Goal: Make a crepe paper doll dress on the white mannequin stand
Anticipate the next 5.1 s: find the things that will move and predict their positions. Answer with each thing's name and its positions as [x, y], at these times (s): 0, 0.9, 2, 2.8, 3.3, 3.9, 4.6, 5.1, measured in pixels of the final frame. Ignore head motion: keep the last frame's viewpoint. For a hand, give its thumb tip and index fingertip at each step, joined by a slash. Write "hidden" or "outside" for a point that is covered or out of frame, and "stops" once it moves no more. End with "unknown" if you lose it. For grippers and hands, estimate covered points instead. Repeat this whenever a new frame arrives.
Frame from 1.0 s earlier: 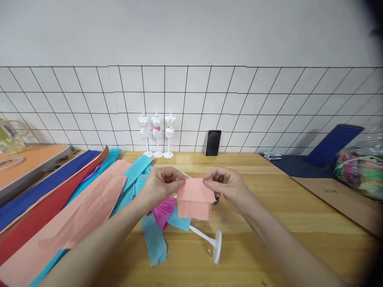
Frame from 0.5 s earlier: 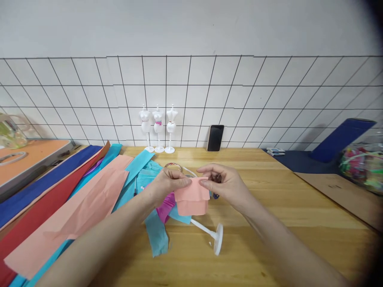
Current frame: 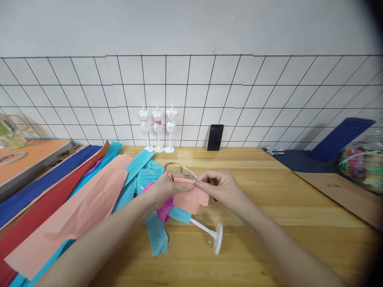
small peach crepe paper piece: [191, 196] [174, 170] [179, 181] [181, 182] [183, 186] stops
blue thread snips: [218, 203] [220, 219] [224, 169] [216, 198] [218, 198] [216, 199] [214, 197] [212, 196]
left hand: [199, 188]/[193, 193] [173, 157]/[176, 161] [180, 170]/[183, 169] [182, 175]/[178, 179] [186, 184]/[179, 184] [185, 190]/[178, 189] [185, 188]/[176, 187] [185, 188]/[174, 187]
right hand: [196, 182]/[198, 187] [202, 212]/[199, 216] [216, 169]/[205, 160] [208, 185]/[208, 206] [206, 184]/[214, 205] [203, 183]/[201, 203] stops

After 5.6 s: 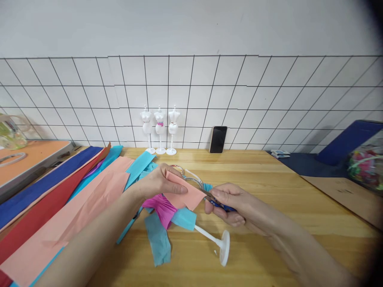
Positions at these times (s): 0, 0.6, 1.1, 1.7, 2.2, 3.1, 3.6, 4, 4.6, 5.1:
small peach crepe paper piece: [187, 192] [187, 192] [186, 192] [186, 192] [186, 191] [189, 195] [188, 194] [188, 192] [191, 177] [203, 167]
blue thread snips: [219, 203] [218, 204] [219, 204] [217, 205] [218, 206] [218, 208] [219, 207] [222, 204] [214, 187] [225, 188]
left hand: [190, 193]/[178, 191] [189, 191]/[177, 191] [188, 191]/[179, 192] [187, 192]/[179, 191] [187, 191]/[178, 192] [188, 196]/[183, 197] [192, 196]/[189, 194] [190, 189]/[192, 188] [197, 194]/[203, 189] [182, 162]/[185, 166]
right hand: [209, 188]/[209, 211] [209, 188]/[209, 210] [208, 188]/[208, 211] [206, 190]/[211, 213] [207, 192]/[209, 212] [205, 193]/[207, 214] [206, 191]/[207, 212] [208, 188]/[209, 209] [200, 185]/[209, 197] [219, 183]/[215, 190]

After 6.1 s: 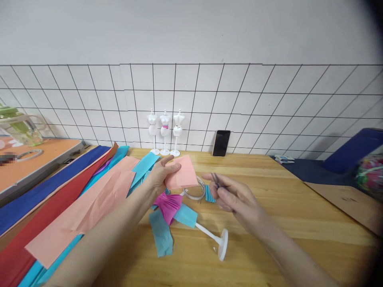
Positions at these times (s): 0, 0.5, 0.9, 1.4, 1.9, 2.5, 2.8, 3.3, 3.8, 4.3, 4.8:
small peach crepe paper piece: [182, 173] [194, 184] [193, 191] [190, 202] [193, 190] [196, 173] [191, 172] stops
blue thread snips: [217, 184] [217, 180] [221, 178] [216, 184] [221, 178] [225, 178] [218, 181] [222, 181] [222, 179] [221, 179] [218, 184]
left hand: [182, 165]/[174, 156] [187, 168]/[195, 174] [202, 192]/[199, 184] [197, 201]/[198, 195] [182, 170]/[189, 184] [197, 184]/[197, 184] [192, 180]/[191, 180] [190, 179]/[190, 182] [191, 180]/[191, 181] [192, 181]/[190, 182] [195, 184]/[177, 165]
right hand: [215, 188]/[203, 176] [201, 182]/[205, 185] [203, 182]/[204, 170] [203, 188]/[205, 189] [206, 181]/[213, 184] [209, 175]/[212, 178] [203, 179]/[206, 180] [206, 178]/[209, 186] [206, 175]/[209, 182] [205, 178]/[211, 172] [205, 180]/[207, 172]

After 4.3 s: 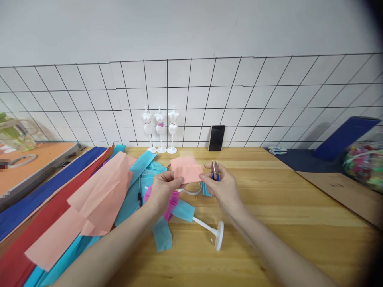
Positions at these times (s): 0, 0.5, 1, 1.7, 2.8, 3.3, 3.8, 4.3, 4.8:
small peach crepe paper piece: [186, 171] [186, 169] [186, 169] [186, 170] [185, 177] [168, 167] stops
blue thread snips: [215, 174] [213, 178] [210, 177] [212, 178] [214, 176] [200, 197] [193, 204] stops
left hand: [187, 177]/[185, 179] [190, 180]/[173, 163] [191, 181]/[178, 158] [191, 183]/[188, 179] [194, 187]/[194, 178] [177, 170]/[178, 173] unknown
right hand: [200, 173]/[205, 167] [200, 176]/[201, 167] [193, 180]/[197, 178] [195, 182]/[198, 180] [198, 178]/[200, 179] [200, 181]/[190, 192] [191, 189]/[181, 205] stops

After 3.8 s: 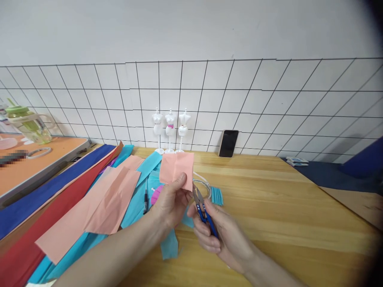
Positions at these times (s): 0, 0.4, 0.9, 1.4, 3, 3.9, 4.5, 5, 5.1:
small peach crepe paper piece: [179, 171] [179, 171] [179, 172] [197, 182] [193, 184] [194, 205] [195, 194] [182, 171] [182, 171]
blue thread snips: [205, 213] [205, 214] [206, 215] [231, 187] [223, 190] [220, 196] [220, 180] [209, 207] [209, 206]
right hand: [203, 197]/[191, 213] [203, 198]/[191, 213] [204, 198]/[192, 213] [211, 188]/[214, 190] [207, 196]/[218, 200] [210, 207]/[219, 207] [218, 185]/[215, 193] [205, 193]/[200, 212] [205, 193]/[199, 211]

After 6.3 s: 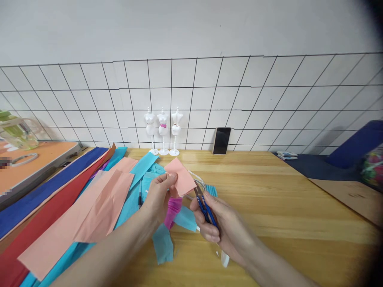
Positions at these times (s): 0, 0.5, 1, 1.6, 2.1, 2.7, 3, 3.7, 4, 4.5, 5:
small peach crepe paper piece: [180, 177] [180, 176] [183, 177] [182, 179] [181, 180] [174, 190] [171, 192] stops
blue thread snips: [206, 209] [206, 207] [207, 207] [206, 207] [205, 209] [200, 215] stops
left hand: [180, 173]/[174, 186] [179, 172]/[173, 185] [182, 175]/[172, 183] [183, 176]/[179, 184] [174, 170]/[169, 149] [172, 189]/[171, 185] [170, 189]/[161, 194] [175, 186]/[163, 193] [176, 186]/[160, 193] [175, 187]/[161, 193] [173, 187]/[157, 190]
right hand: [202, 190]/[195, 207] [201, 189]/[195, 207] [202, 188]/[194, 206] [202, 189]/[194, 208] [201, 192]/[193, 210] [195, 199]/[189, 219] [192, 200]/[187, 222] [196, 199]/[193, 220] [197, 200]/[196, 222] [196, 202]/[200, 225] [196, 202]/[198, 226]

